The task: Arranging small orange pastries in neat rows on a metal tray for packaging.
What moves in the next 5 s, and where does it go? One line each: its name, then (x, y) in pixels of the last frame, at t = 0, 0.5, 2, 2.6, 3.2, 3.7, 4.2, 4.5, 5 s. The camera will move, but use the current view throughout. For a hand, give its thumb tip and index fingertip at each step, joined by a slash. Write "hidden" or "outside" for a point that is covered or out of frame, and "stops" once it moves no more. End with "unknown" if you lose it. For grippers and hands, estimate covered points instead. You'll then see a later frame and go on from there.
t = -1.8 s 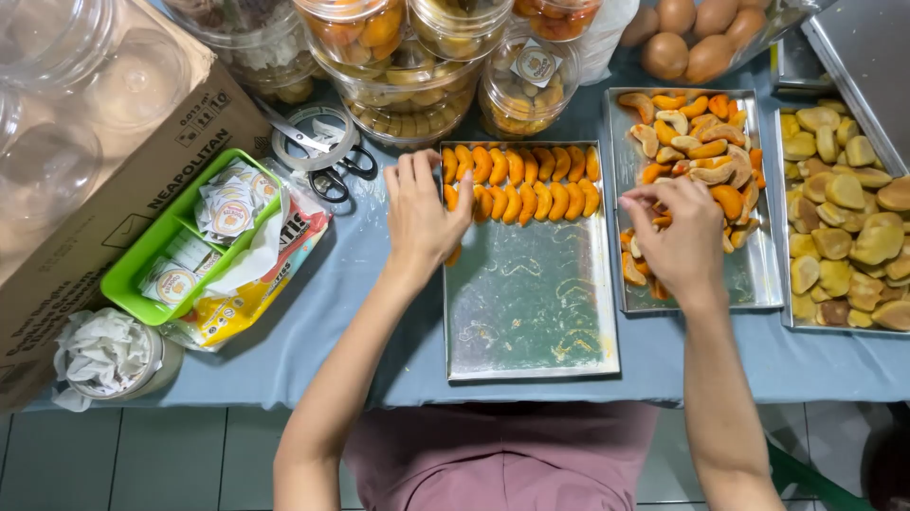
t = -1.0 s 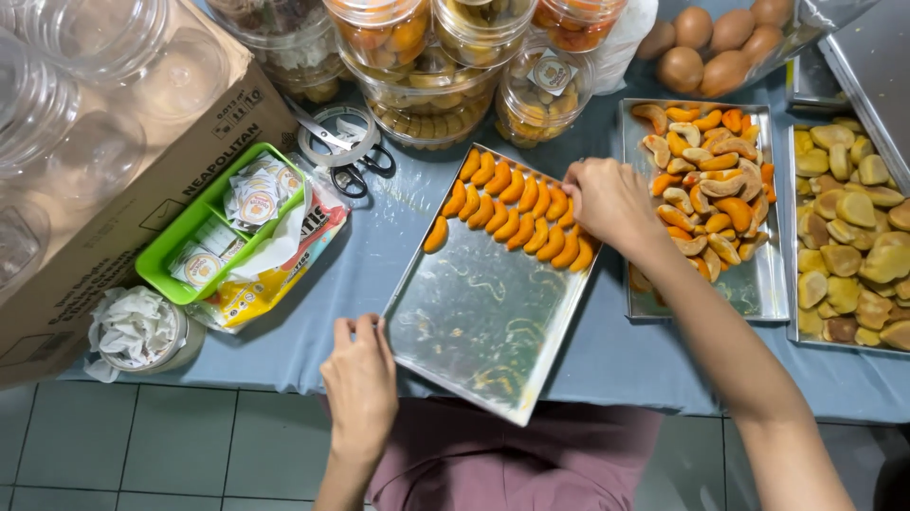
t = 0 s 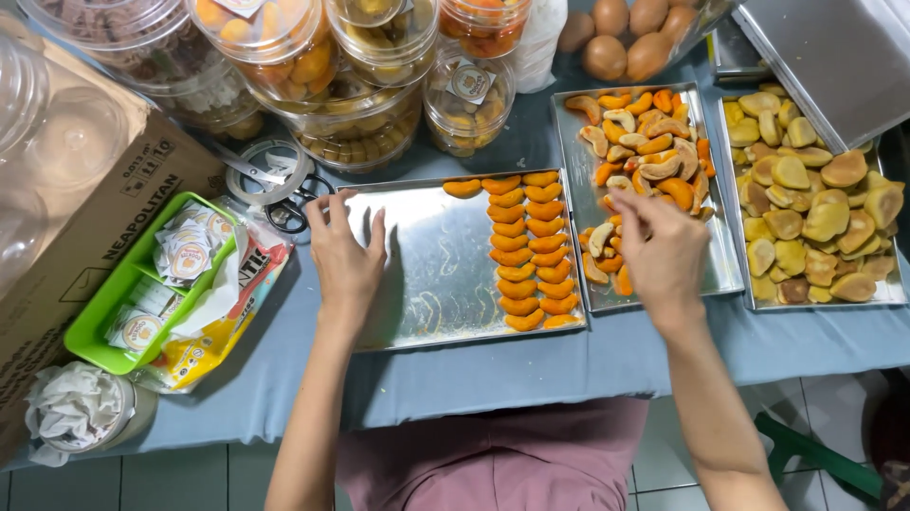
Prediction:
orange crescent pastry: hidden hidden hidden (654, 147) (606, 136) (469, 217) (465, 212) (472, 212) (472, 212)
left hand: (379, 214)/(353, 195) (456, 212)/(464, 195) (460, 207)/(466, 193) (462, 210)/(463, 194) (461, 207)/(462, 193) (451, 208)/(462, 198) (465, 224)/(467, 198) stops
right hand: (616, 206)/(607, 197) (650, 174)/(646, 136) (642, 147)/(644, 130) (635, 157)/(656, 139) (621, 141)/(621, 130) (479, 217)/(475, 210) (477, 215)/(477, 208) (551, 167)/(539, 158) (635, 159)/(653, 148)

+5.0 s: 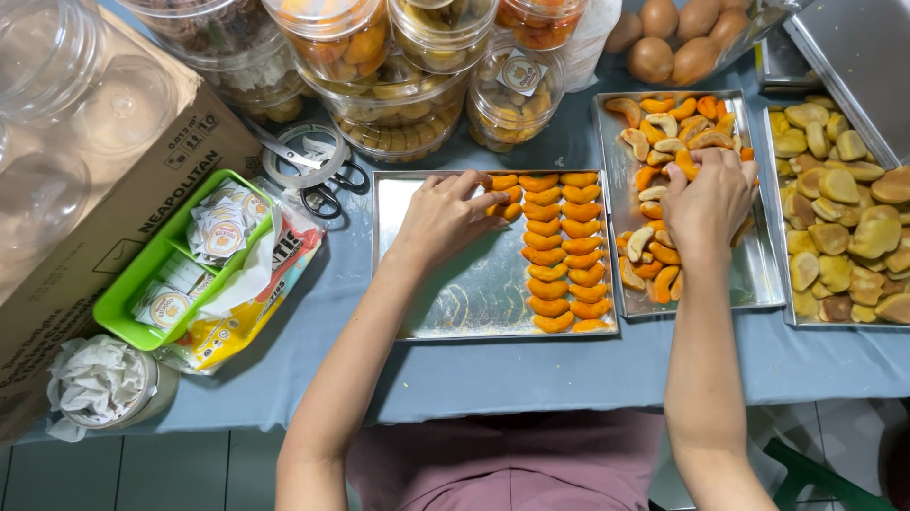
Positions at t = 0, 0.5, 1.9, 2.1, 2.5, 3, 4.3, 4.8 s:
orange crescent pastry: (684, 163) (528, 224) (509, 224) stops
orange crescent pastry: hidden hidden hidden (684, 191) (681, 191) (516, 250) (499, 258) (502, 243)
left hand: (504, 220)/(504, 198) (501, 221)/(500, 200) (505, 237)/(492, 215) (511, 240)/(488, 218) (509, 239)/(487, 219) stops
right hand: (675, 167)/(694, 156) (525, 243)/(521, 212) (643, 178)/(648, 165) (667, 198)/(689, 182) (677, 197)/(693, 193) (524, 251)/(516, 236) (502, 268)/(513, 254) (508, 247)/(517, 238)

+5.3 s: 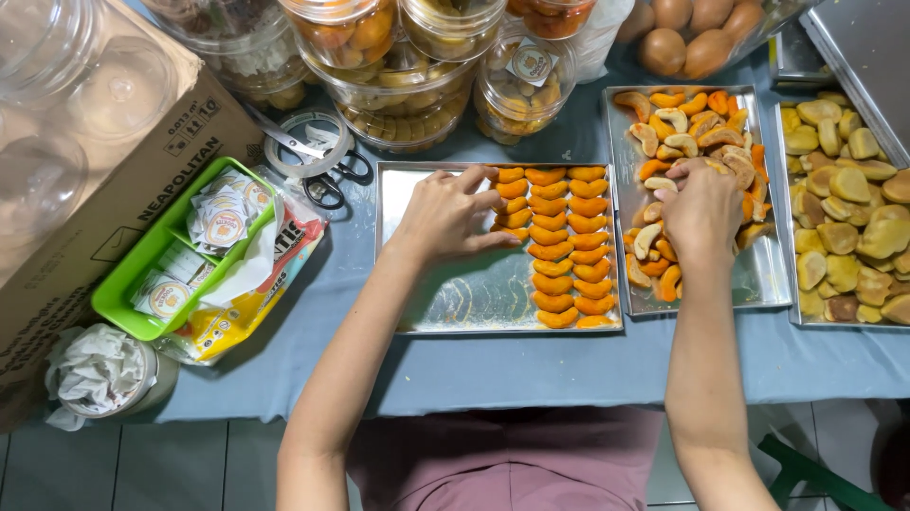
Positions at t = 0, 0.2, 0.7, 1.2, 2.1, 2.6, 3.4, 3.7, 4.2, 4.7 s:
orange crescent pastry: (661, 185) (648, 183) (520, 268) (510, 260) (504, 253) (514, 249) stops
orange crescent pastry: hidden hidden (650, 167) (650, 167) (650, 167) (646, 172) (641, 178) (578, 213) (510, 287) (507, 265)
left hand: (519, 244)/(498, 206) (513, 241)/(498, 206) (513, 241)/(497, 208) (511, 240)/(496, 208) (511, 237)/(495, 208) (509, 262)/(498, 207) stops
right hand: (657, 192)/(672, 177) (644, 195)/(658, 180) (518, 293)/(519, 265) (509, 271)/(512, 255) (506, 260)/(508, 254) (621, 167)/(622, 168) (636, 188)/(644, 177) (577, 225)/(575, 201) (516, 278)/(522, 271) (520, 269)/(524, 263)

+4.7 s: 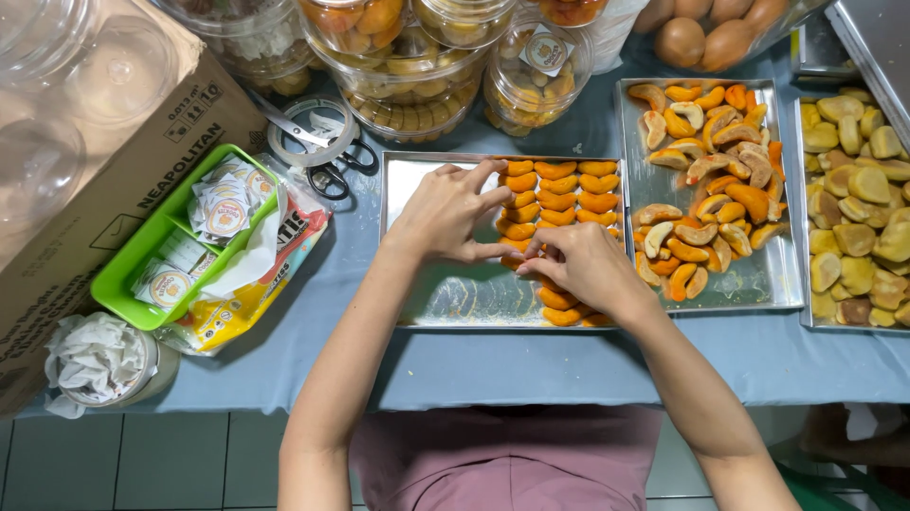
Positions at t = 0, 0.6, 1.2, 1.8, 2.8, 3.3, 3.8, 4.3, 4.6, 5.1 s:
orange crescent pastry: (668, 159) (663, 158) (650, 170) (519, 284) (509, 275) stops
orange crescent pastry: hidden hidden hidden hidden hidden (650, 232) (589, 264) (513, 287) (519, 285) (515, 302)
right hand: (526, 265)/(530, 259) (665, 168)/(661, 147) (647, 177)/(658, 165) (523, 293)/(536, 288) (623, 206)/(620, 199) (639, 244)/(644, 227) (568, 279)/(566, 271) (516, 291)/(506, 283) (523, 299)/(502, 271) (517, 316)/(527, 305)

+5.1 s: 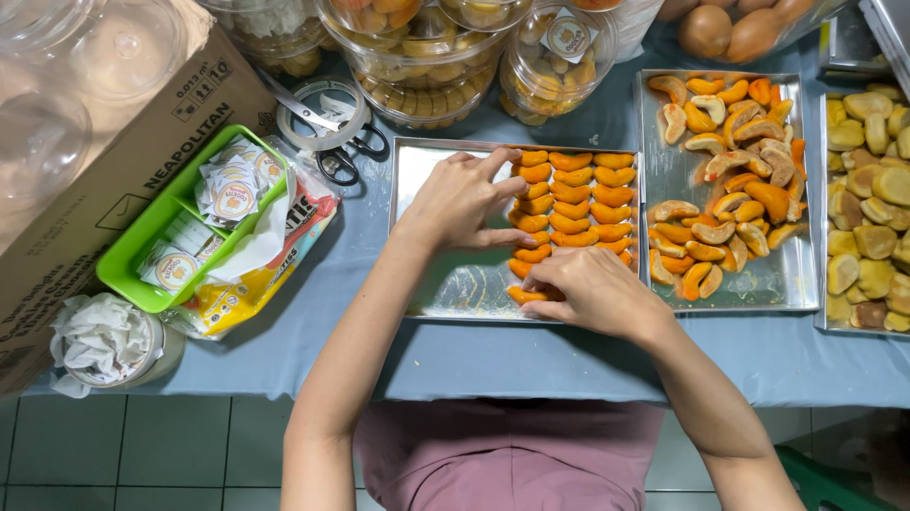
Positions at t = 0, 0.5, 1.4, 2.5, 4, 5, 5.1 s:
orange crescent pastry: hidden hidden hidden (545, 297) (529, 309) stops
left hand: (528, 245)/(514, 194) (526, 244)/(514, 193) (513, 277)/(524, 188) (523, 259)/(526, 186) stops
right hand: (528, 309)/(538, 298) (520, 303)/(532, 287) (547, 276)/(557, 265) (556, 292)/(548, 291) (540, 270)/(536, 268) (526, 276)/(529, 275) (537, 279)/(542, 278)

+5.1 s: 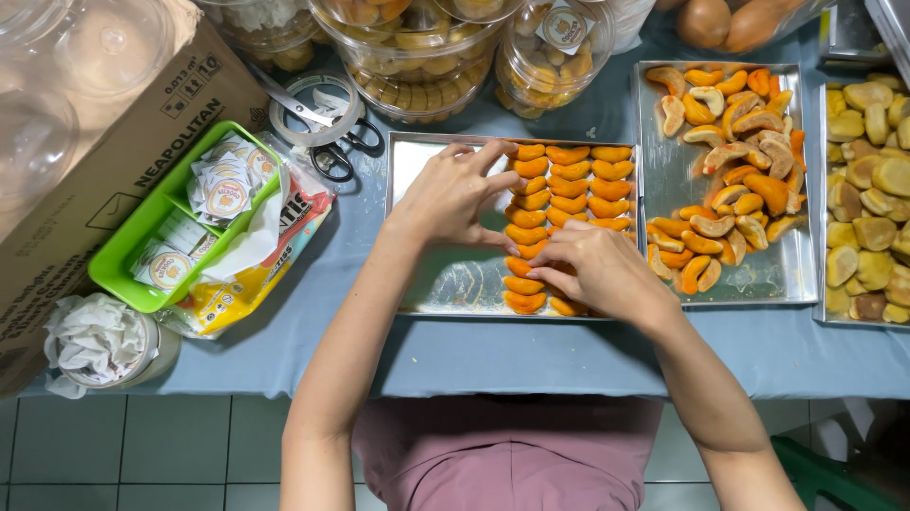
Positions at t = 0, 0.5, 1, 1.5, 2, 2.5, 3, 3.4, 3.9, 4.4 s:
orange crescent pastry: hidden hidden hidden (700, 241) (703, 236) (662, 194) (586, 201) (562, 205) (494, 188) (489, 163)
left hand: (513, 255)/(524, 181) (516, 237)/(516, 186) (515, 239)/(507, 191) (525, 224)/(501, 216) (481, 139)/(460, 157) (453, 122)/(416, 141) (434, 127)/(410, 163) (413, 125)/(407, 164) (450, 157)/(440, 171) (486, 188)/(491, 176)
right hand: (535, 274)/(540, 273) (523, 272)/(514, 264) (551, 234)/(549, 232) (690, 216)/(702, 210) (685, 243)/(696, 232) (667, 197)/(676, 190) (593, 206)/(585, 188) (569, 208)/(561, 192) (503, 185)/(498, 173) (600, 145)/(596, 132)

